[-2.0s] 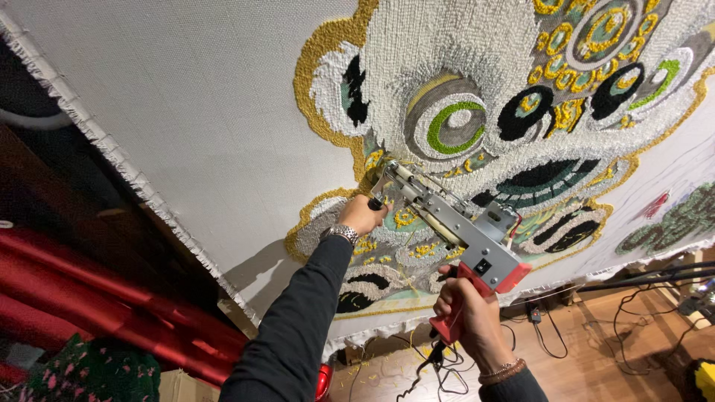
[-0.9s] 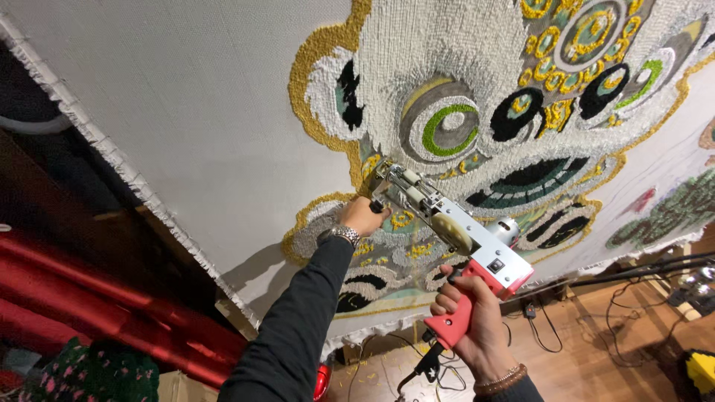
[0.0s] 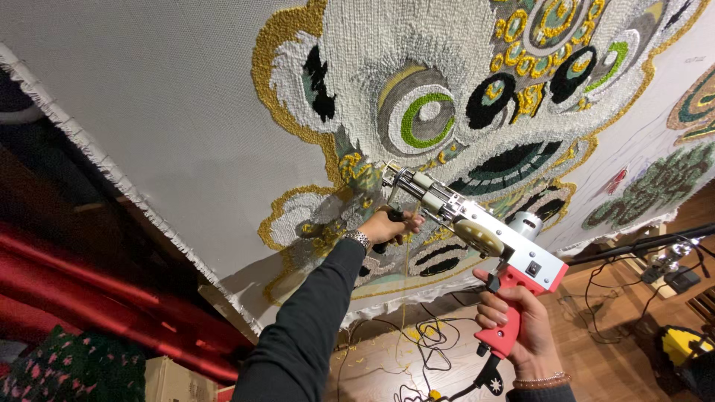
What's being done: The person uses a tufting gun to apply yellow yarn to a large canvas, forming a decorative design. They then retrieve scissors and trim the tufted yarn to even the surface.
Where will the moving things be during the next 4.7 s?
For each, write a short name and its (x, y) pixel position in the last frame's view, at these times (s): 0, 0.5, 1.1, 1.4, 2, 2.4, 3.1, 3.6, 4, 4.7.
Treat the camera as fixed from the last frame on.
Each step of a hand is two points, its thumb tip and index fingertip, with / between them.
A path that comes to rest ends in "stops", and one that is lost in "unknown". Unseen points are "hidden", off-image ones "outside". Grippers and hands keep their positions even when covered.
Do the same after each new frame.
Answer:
red and silver tufting gun: (489, 231) (482, 232) (474, 224) (471, 221) (449, 206) (449, 210) (487, 222) (490, 220) (498, 234) (520, 239)
left hand: (413, 224)/(420, 223) (407, 224)/(412, 227) (401, 222)/(403, 226) (398, 220)/(401, 224) (389, 197)/(387, 204) (371, 198)/(358, 204) (416, 220)/(413, 217) (415, 227)/(412, 230) (420, 238)/(416, 245) (378, 202)/(371, 175)
right hand: (505, 291)/(476, 274) (494, 291)/(468, 274) (486, 282)/(460, 265) (482, 277)/(456, 261) (439, 251)/(425, 239) (436, 255)/(422, 244) (506, 285)/(479, 269) (514, 279)/(487, 265) (513, 275)/(510, 279) (525, 280)/(526, 286)

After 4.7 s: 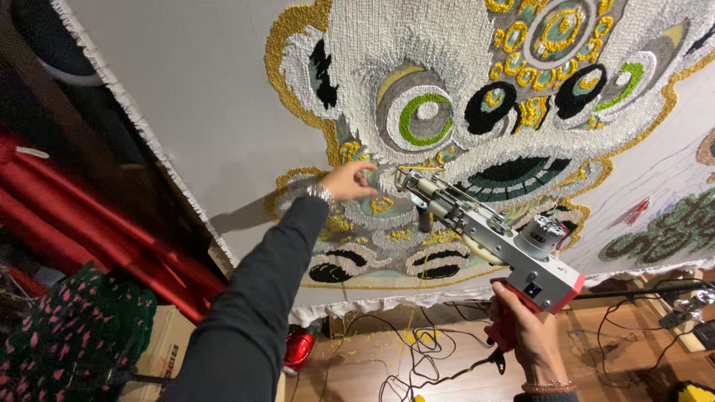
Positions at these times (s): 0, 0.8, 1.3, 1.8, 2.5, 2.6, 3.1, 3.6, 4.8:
red and silver tufting gun: (499, 246) (478, 233) (479, 227) (484, 221) (488, 210) (488, 209) (487, 204) (471, 192) (442, 190)
left hand: (375, 196)/(375, 171) (366, 156)/(357, 151) (374, 192)/(369, 186) (411, 215)/(414, 222) (413, 215)/(414, 211) (413, 216)/(412, 210) (414, 214)/(411, 210) (407, 201)/(403, 199) (384, 185)/(379, 183)
right hand: (498, 286)/(499, 293) (474, 272)/(477, 279) (481, 268)/(486, 270) (490, 256)/(481, 259) (490, 244)/(491, 246) (491, 245)/(489, 247) (487, 240)/(484, 243) (465, 225)/(470, 225) (464, 222)/(468, 204)

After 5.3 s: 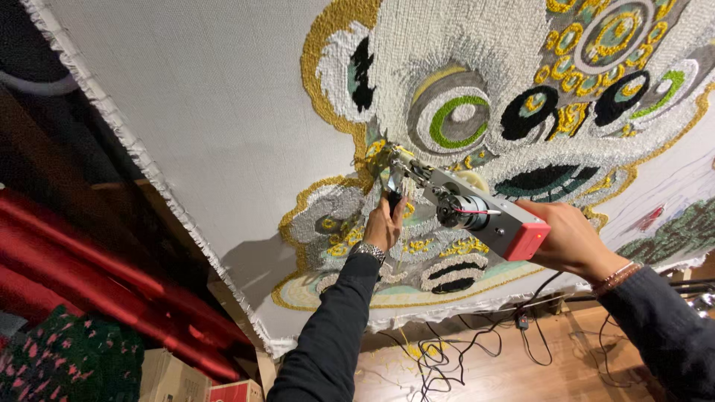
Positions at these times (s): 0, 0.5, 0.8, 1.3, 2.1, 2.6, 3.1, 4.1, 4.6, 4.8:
red and silver tufting gun: (471, 208) (465, 218) (486, 221) (537, 234) (543, 255) (528, 271) (505, 280) (503, 286) (496, 279) (492, 276)
left hand: (403, 200)/(391, 202) (400, 204)/(390, 199) (423, 213)/(412, 211) (445, 231)/(453, 231) (385, 171)/(373, 175) (375, 184)/(373, 161) (406, 258)/(399, 244) (421, 279)/(419, 283) (416, 266)/(400, 277) (408, 259)/(398, 267)
right hand: (511, 244)/(519, 223) (505, 251)/(501, 216) (523, 261)/(523, 237) (558, 285)/(561, 266) (558, 310)/(542, 286) (536, 330)/(518, 304) (520, 341)/(494, 320) (516, 342)/(493, 325) (508, 331)/(497, 321) (505, 332)/(488, 318)

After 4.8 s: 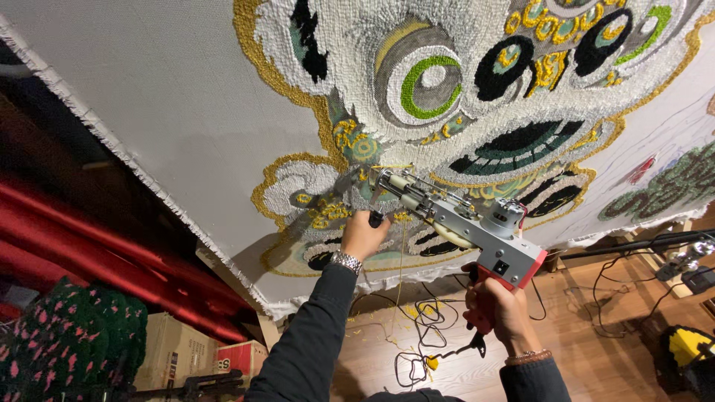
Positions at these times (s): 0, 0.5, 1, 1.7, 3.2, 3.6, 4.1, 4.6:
red and silver tufting gun: (473, 231) (466, 219) (463, 215) (430, 198) (433, 192) stops
left hand: (389, 220)/(380, 229) (382, 208)/(375, 217) (381, 202)/(374, 212) (366, 180)/(352, 194) (358, 171)/(346, 178) (354, 170)/(345, 172) (358, 168)/(349, 175) (363, 166)/(347, 175)
right hand: (483, 285)/(468, 273) (476, 273)/(468, 260) (473, 269)/(461, 253) (434, 239)/(446, 215) (427, 244)/(417, 235) (424, 237)/(416, 234) (427, 244)/(420, 236) (432, 242)/(428, 242)

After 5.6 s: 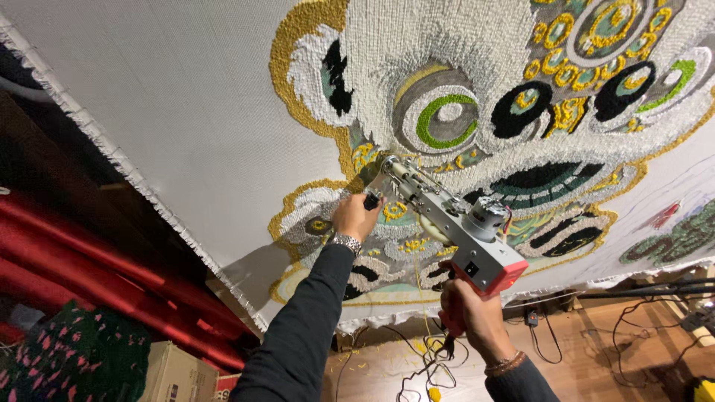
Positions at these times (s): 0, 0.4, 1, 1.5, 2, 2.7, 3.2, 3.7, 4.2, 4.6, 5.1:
red and silver tufting gun: (458, 231) (501, 227) (521, 236) (520, 247) (498, 247) (491, 240) (459, 224) (447, 220) (449, 223) (461, 226) (505, 245)
left hand: (383, 199)/(372, 211) (430, 217)/(430, 215) (438, 220)/(443, 221) (436, 230)/(437, 225) (418, 240)/(418, 243) (415, 235)/(414, 237) (394, 209)/(389, 221) (389, 202)/(380, 219) (390, 202)/(380, 219) (406, 210)/(400, 205) (427, 229)/(431, 231)
right hand: (454, 277)/(449, 276) (518, 284)/(491, 267) (534, 295)/(506, 275) (527, 304)/(503, 284) (510, 302)/(487, 287) (500, 293)/(478, 277) (464, 273)/(454, 262) (454, 270)/(448, 264) (452, 274)/(448, 267) (471, 282)/(459, 272) (515, 302)/(493, 284)

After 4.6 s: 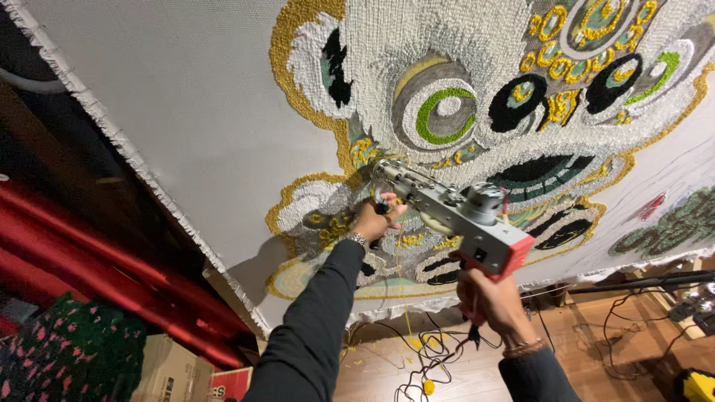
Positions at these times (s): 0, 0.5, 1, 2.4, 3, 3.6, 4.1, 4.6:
red and silver tufting gun: (458, 220) (501, 238) (484, 232) (449, 223) (499, 239) (488, 240) (476, 230) (452, 221)
left hand: (405, 205)/(399, 201) (425, 224)/(428, 227) (414, 226)/(417, 228) (392, 205)/(388, 211) (427, 228)/(431, 232) (419, 232)/(418, 237) (403, 228)/(404, 233) (383, 211)/(374, 216)
right hand: (468, 272)/(457, 264) (511, 291)/(490, 275) (495, 283)/(473, 269) (446, 266)/(444, 264) (510, 290)/(487, 276) (498, 290)/(475, 278) (483, 279)/(463, 269) (443, 265)/(430, 260)

